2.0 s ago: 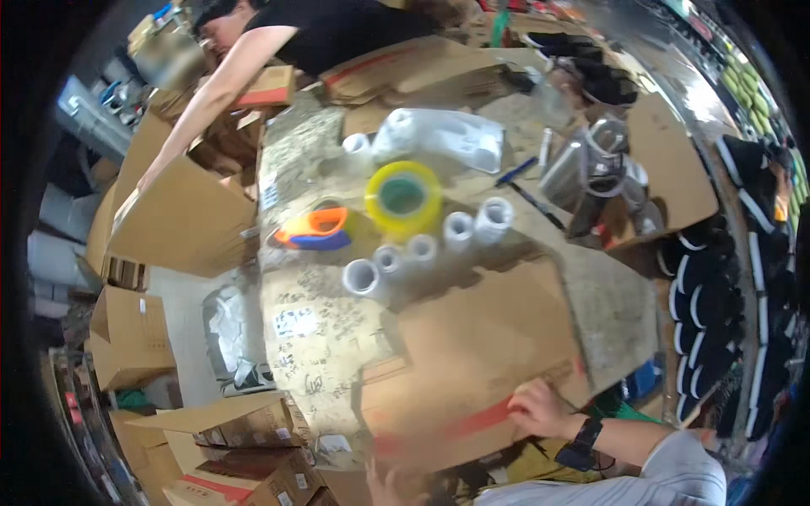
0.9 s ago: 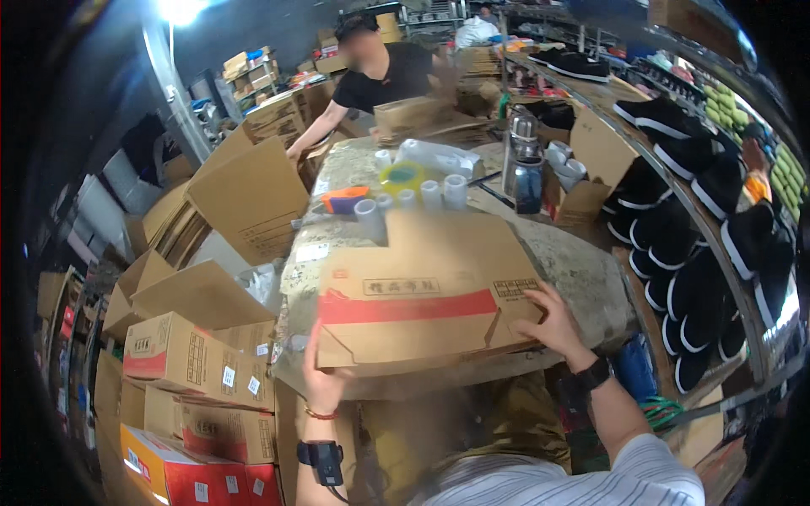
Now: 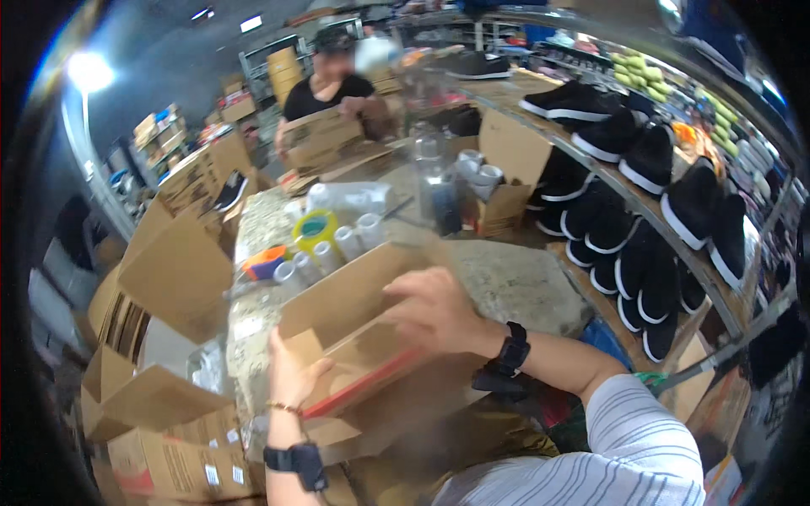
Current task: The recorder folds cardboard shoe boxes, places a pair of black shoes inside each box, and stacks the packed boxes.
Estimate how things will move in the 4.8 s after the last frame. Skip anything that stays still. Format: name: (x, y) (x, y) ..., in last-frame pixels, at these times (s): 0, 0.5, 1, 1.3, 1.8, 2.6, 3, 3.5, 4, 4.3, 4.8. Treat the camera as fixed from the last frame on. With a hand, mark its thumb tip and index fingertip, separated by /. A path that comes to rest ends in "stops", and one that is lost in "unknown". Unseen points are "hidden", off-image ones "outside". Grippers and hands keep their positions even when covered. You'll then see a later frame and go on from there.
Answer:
brown shoe box with red stripe: (367, 342) (385, 334) (396, 329) (385, 323) (330, 328) (355, 312) (379, 327) (382, 324) (395, 379) outside hidden
black shoe with white trim: hidden (640, 257) (633, 263) (629, 265) (427, 279) (362, 362) (362, 362) hidden hidden hidden hidden
black shoe with white trim: hidden (664, 281) (644, 294) (640, 308) (525, 281) (331, 335) hidden hidden hidden hidden hidden
left hand: (325, 362)/(279, 322) (319, 365)/(300, 332) (349, 360)/(337, 324) (345, 367)/(342, 336) (418, 348)/(392, 301) (301, 352)/(282, 319) (306, 357)/(289, 350) (366, 385)/(350, 322) (374, 448)/(332, 418) unknown
right hand: (407, 313)/(400, 299) (418, 304)/(412, 263) (632, 233)/(645, 231) (652, 258)/(654, 268) (529, 297)/(513, 288) (408, 298)/(404, 289) (431, 280)/(436, 257) (443, 341)/(398, 292) (480, 321)/(465, 318) outside outside

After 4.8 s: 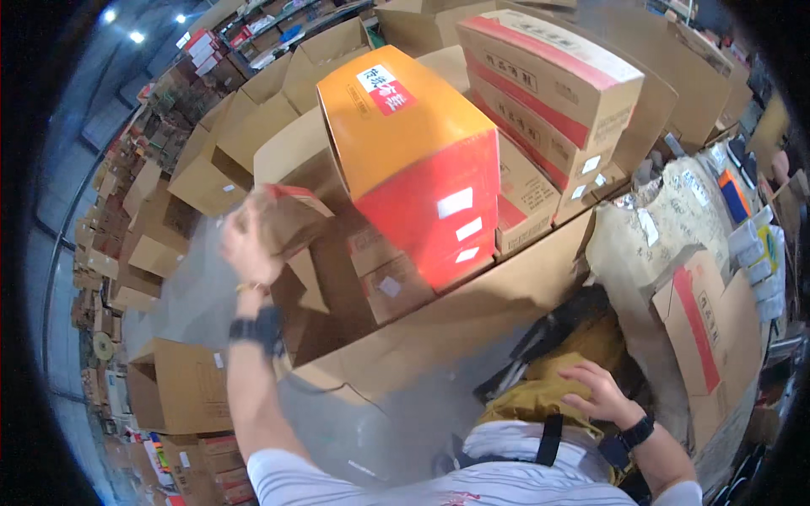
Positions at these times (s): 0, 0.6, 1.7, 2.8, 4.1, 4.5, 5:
brown shoe box with red stripe: (709, 335) (709, 335) (749, 374) (750, 345) (752, 332) (778, 328) (756, 330)
black shoe with white trim: hidden hidden hidden hidden (734, 464) hidden (748, 359)
black shoe with white trim: hidden hidden hidden hidden hidden (741, 462) (772, 405)
left hand: (289, 249)/(255, 198) (357, 262)/(332, 248) (732, 341)/(751, 293) (737, 301)/(751, 273) (721, 342)/(734, 339) (756, 380)/(780, 360) (742, 281)/(754, 274)
right hand: (568, 400)/(565, 373) (604, 385)/(604, 371) (701, 434)/(724, 430) (755, 386)/(779, 368) unknown

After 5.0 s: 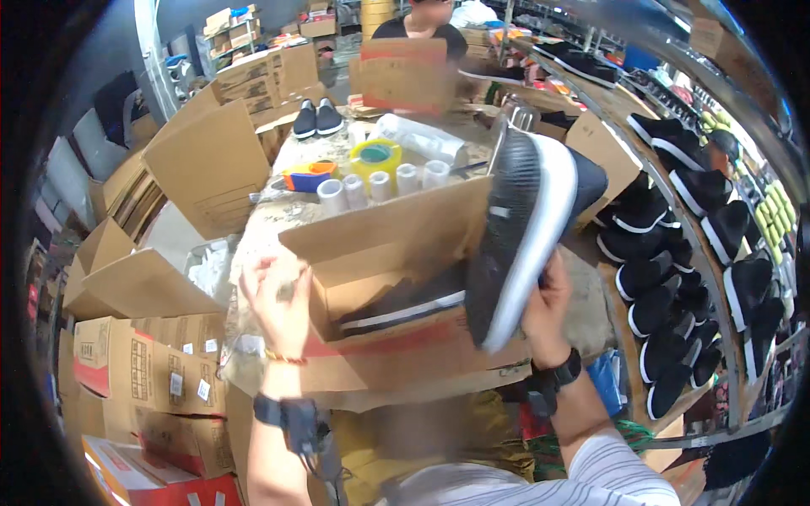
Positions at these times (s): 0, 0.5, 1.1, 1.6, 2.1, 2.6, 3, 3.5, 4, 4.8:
brown shoe box with red stripe: (386, 272) (386, 257) (403, 273) (363, 288) (210, 300) (184, 317) (170, 332) (179, 324) stops
brown shoe box with red stripe: (405, 364) (405, 364) (405, 364) (405, 364) (405, 364) (405, 364) (405, 364) (383, 310) (452, 307) (420, 291)
black shoe with white trim: (525, 234) (397, 272) hidden hidden hidden hidden hidden hidden hidden hidden
left hand: (314, 281)/(309, 264) (318, 287)/(293, 260) (385, 329)/(378, 260) (380, 353)/(301, 329) (254, 322)/(213, 342) (221, 342)/(203, 341) (232, 330)/(222, 324) (315, 373)/(290, 348) (309, 425)/(255, 316) (335, 291)/(300, 237)
right hand: (512, 269)/(511, 262) (475, 243)/(477, 230) (475, 300)/(441, 238) (488, 277)/(460, 275) (388, 293)/(383, 281) (380, 305)/(374, 294) (374, 309)/(371, 298) (483, 337)/(497, 310) (531, 331)/(524, 278) (485, 221)/(493, 206)

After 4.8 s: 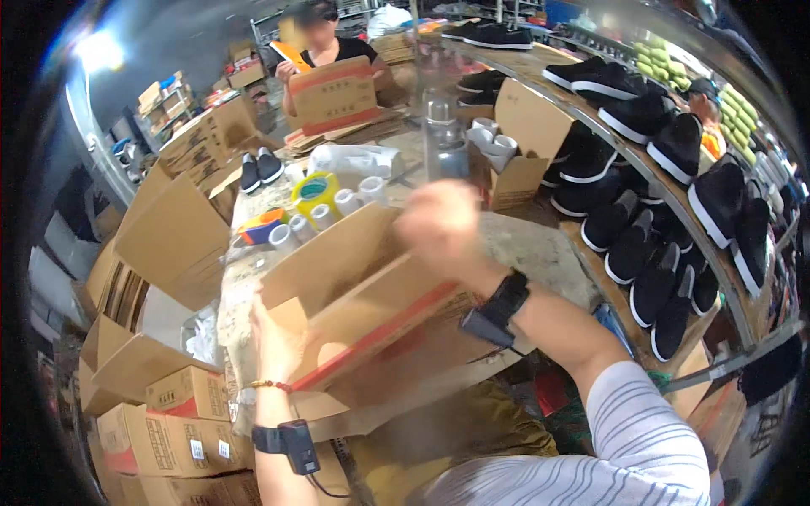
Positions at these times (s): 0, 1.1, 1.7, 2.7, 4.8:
brown shoe box with red stripe: (367, 310) (382, 303) (345, 295) (374, 289) (99, 432)
black shoe with white trim: (607, 221) (602, 226) (456, 287) hidden hidden
black shoe with white trim: (630, 248) (626, 252) (541, 269) hidden hidden
left hand: (304, 328)/(259, 288) (345, 339)/(327, 300) (427, 328)/(405, 289) (305, 315)/(295, 302) unknown
right hand: (409, 225)/(414, 207) (617, 211)/(624, 213) (543, 287)/(521, 282) (450, 229)/(454, 200) (381, 348)/(361, 347)

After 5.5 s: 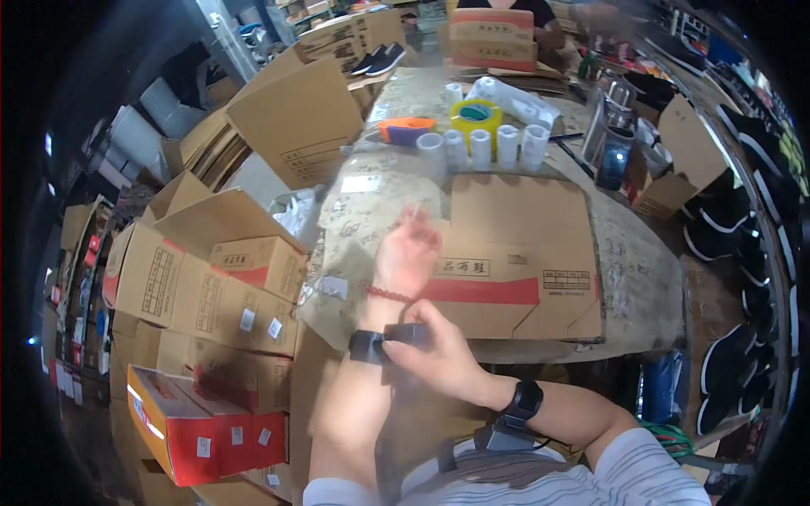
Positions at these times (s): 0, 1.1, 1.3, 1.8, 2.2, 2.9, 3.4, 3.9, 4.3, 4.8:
brown shoe box with red stripe: (506, 266) (482, 271) (486, 267) (474, 270) (488, 264) (498, 232) (533, 256) (524, 270) (511, 255) (481, 239)
black shoe with white trim: hidden (728, 356) (728, 356) (728, 356) (728, 356) (728, 356) (728, 356) (726, 355) (694, 324) (609, 249)
black shoe with white trim: hidden (726, 396) (726, 396) (726, 396) (726, 396) (726, 396) (726, 396) (728, 390) (717, 326) (690, 287)
left hand: (401, 211)/(406, 203) (392, 306)/(372, 281) (393, 308)/(370, 273) (416, 300)/(360, 263) (449, 329)/(390, 249) (452, 244)/(416, 175) (464, 260)/(449, 206) (476, 278)/(479, 234) (469, 278)/(473, 247) (536, 297)/(535, 253)
right hand: (385, 346)/(407, 330) (547, 338)/(574, 292) (559, 327)/(580, 277) (616, 300)/(616, 255) (631, 300)/(629, 250) (596, 200)/(591, 191) (585, 250)/(604, 207) (727, 337)/(737, 339) (714, 323)/(701, 314) (653, 279)/(623, 263)

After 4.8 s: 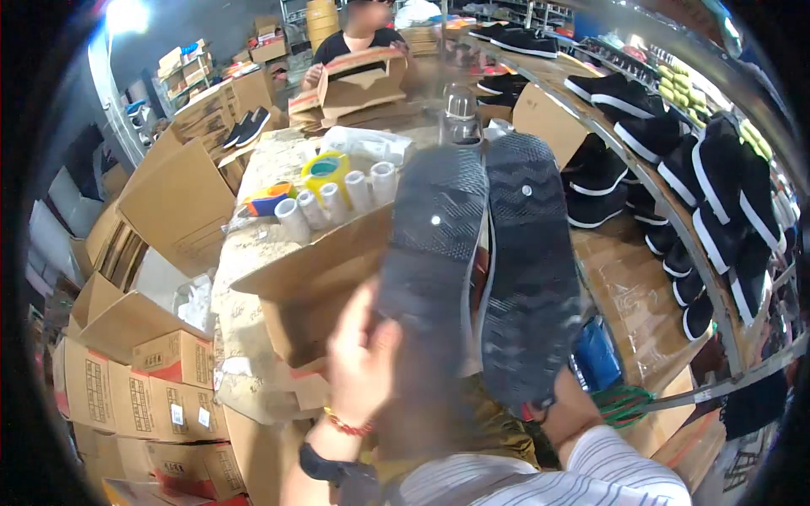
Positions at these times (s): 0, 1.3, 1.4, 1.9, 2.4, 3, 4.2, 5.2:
brown shoe box with red stripe: (323, 291) (364, 303) (354, 302) (357, 329) (210, 447) (209, 469) (179, 462) hidden
brown shoe box with red stripe: (391, 364) (391, 364) (391, 364) (391, 364) (391, 364) (391, 364) (366, 314) (344, 273)
left hand: (391, 328)/(377, 289) (303, 341)/(295, 302) (335, 358)/(326, 293) (370, 382)/(354, 324) (323, 467)/(281, 453) outside (302, 385)/(272, 372) (256, 272)/(250, 257)
right hand: (515, 271)/(477, 267) (437, 269)/(433, 227) (430, 313)/(393, 261) (459, 286)/(453, 253) (354, 399)/(328, 388) (270, 465)/(268, 432) (457, 349)/(468, 307) (364, 255)/(364, 242)

